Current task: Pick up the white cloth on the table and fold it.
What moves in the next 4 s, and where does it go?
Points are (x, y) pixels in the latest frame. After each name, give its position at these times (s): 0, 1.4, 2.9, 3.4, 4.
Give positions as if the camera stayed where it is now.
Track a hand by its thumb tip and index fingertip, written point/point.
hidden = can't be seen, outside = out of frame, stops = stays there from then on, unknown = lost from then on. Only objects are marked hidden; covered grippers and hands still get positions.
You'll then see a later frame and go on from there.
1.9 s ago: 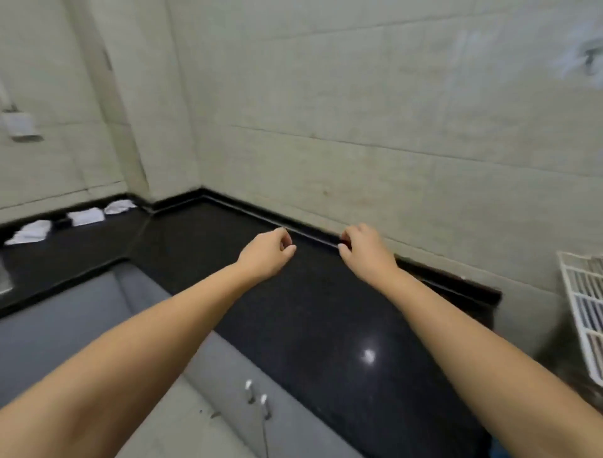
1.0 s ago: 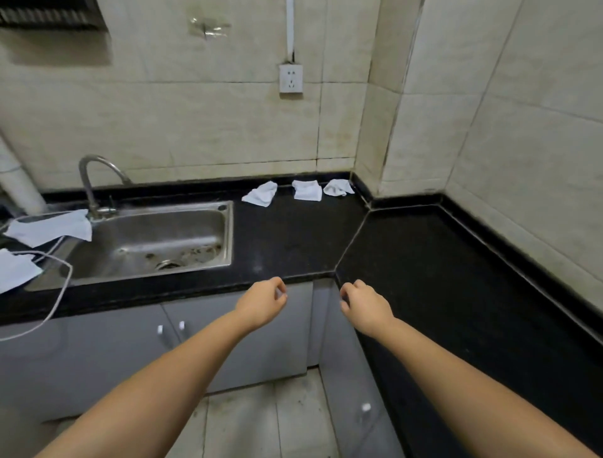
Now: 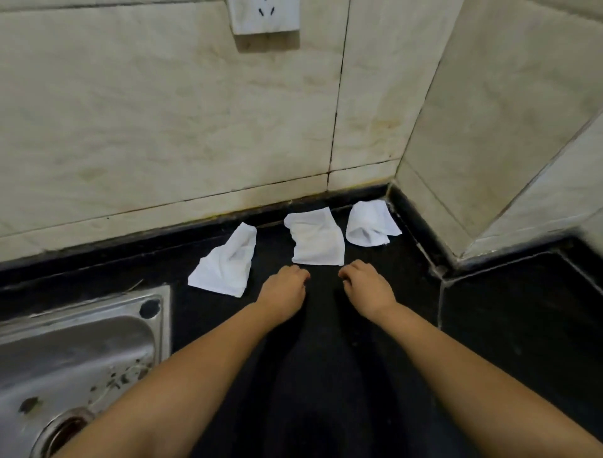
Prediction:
white cloth: (317, 238) (349, 291) (345, 418) (324, 308) (317, 399)
left hand: (302, 281)/(306, 276) (264, 267)/(266, 282) (287, 437)/(260, 404) (295, 293)/(297, 295) (292, 416)/(299, 417)
right hand: (346, 277)/(340, 270) (464, 264)/(463, 275) (277, 393)/(275, 380) (356, 280)/(353, 276) (345, 420)/(343, 417)

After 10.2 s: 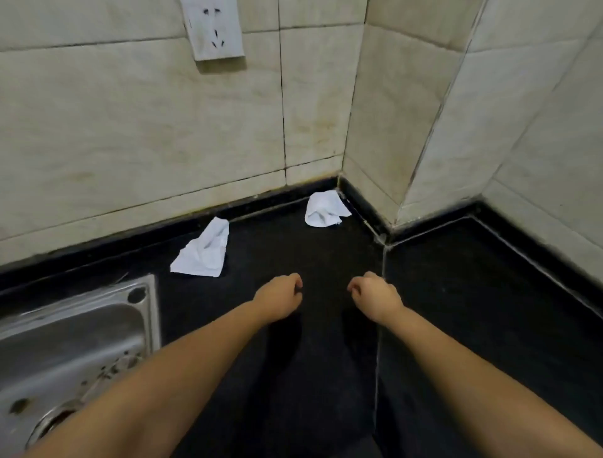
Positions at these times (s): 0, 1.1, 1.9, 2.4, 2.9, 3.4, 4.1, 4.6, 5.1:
white cloth: (326, 209) (309, 236) (295, 258) (296, 359) (297, 342) (295, 346) (283, 296) (291, 330) (291, 325)
left hand: (301, 292)/(300, 286) (285, 246)/(280, 247) (233, 242)/(244, 246) (246, 370)/(243, 386) (248, 326)/(237, 324) (244, 362)/(222, 346) (275, 328)/(277, 325) (271, 321)/(272, 322) (268, 304)/(255, 298)
right hand: (354, 286)/(348, 287) (325, 223)/(325, 221) (364, 233)/(358, 234) (351, 357)/(353, 363) (342, 312)/(340, 300) (248, 325)/(247, 320) (316, 313)/(314, 310) (311, 315)/(308, 315) (308, 300)/(318, 291)

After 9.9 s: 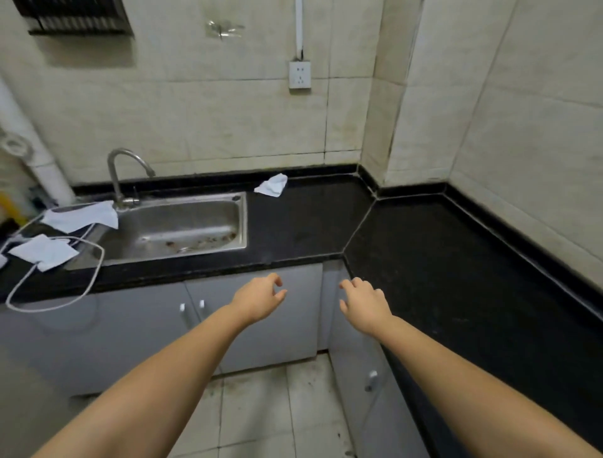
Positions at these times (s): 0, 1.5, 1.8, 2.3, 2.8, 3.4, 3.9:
white cloth: (272, 185) (276, 168) (296, 152) (305, 163) (309, 197) (308, 202) (302, 185)
left hand: (285, 288)/(279, 283) (275, 183)/(272, 186) (277, 152)/(275, 156) (288, 182)/(288, 182) (287, 211)/(284, 215) (287, 216)/(276, 213) (286, 192)/(285, 194)
right hand: (341, 298)/(342, 284) (289, 176)/(288, 178) (316, 139)/(314, 141) (341, 173)/(338, 171) (339, 206)/(336, 207) (306, 205)/(305, 199) (295, 183)/(292, 183)

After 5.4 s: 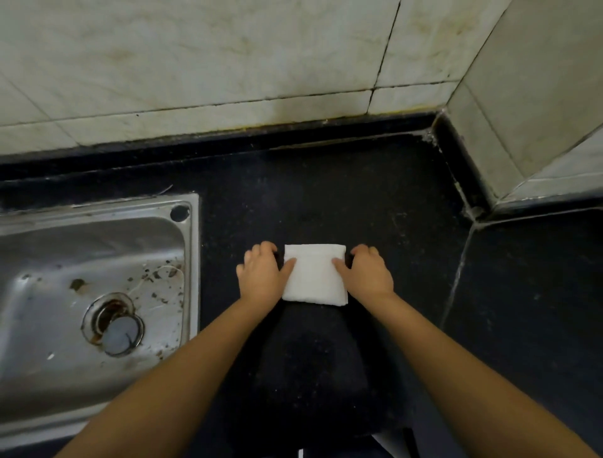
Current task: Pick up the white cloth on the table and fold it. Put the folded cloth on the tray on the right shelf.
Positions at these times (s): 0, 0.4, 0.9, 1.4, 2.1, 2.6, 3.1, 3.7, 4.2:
white cloth: (315, 274) (321, 265) outside hidden hidden hidden hidden hidden hidden
left hand: (290, 254)/(275, 247) (299, 255)/(297, 254) outside unknown
right hand: (337, 256)/(355, 249) (345, 261)/(347, 255) outside/(451, 440) unknown

